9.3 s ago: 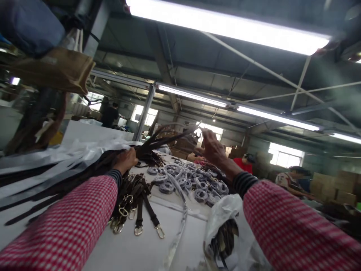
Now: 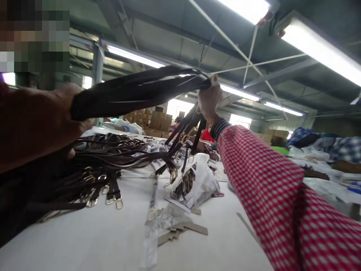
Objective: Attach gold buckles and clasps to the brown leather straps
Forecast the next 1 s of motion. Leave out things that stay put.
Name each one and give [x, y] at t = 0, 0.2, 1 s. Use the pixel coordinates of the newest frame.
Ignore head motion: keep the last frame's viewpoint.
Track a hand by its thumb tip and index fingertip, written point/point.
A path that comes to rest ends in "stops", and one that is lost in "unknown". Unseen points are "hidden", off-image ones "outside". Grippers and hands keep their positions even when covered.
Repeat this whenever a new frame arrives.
bundle of brown leather straps: [133, 92] [139, 90] [125, 119]
right hand: [205, 82]/[206, 82] [202, 93]/[199, 93] [182, 107]/[179, 104]

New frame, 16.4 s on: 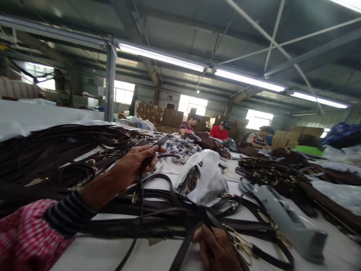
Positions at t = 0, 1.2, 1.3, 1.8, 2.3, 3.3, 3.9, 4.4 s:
single brown leather strap with gold buckle: [146, 164] outside outside [220, 256] [236, 259] outside outside outside
left hand: [160, 147]/[164, 151] outside outside [220, 250]/[221, 249] [253, 270]/[248, 260] outside outside outside

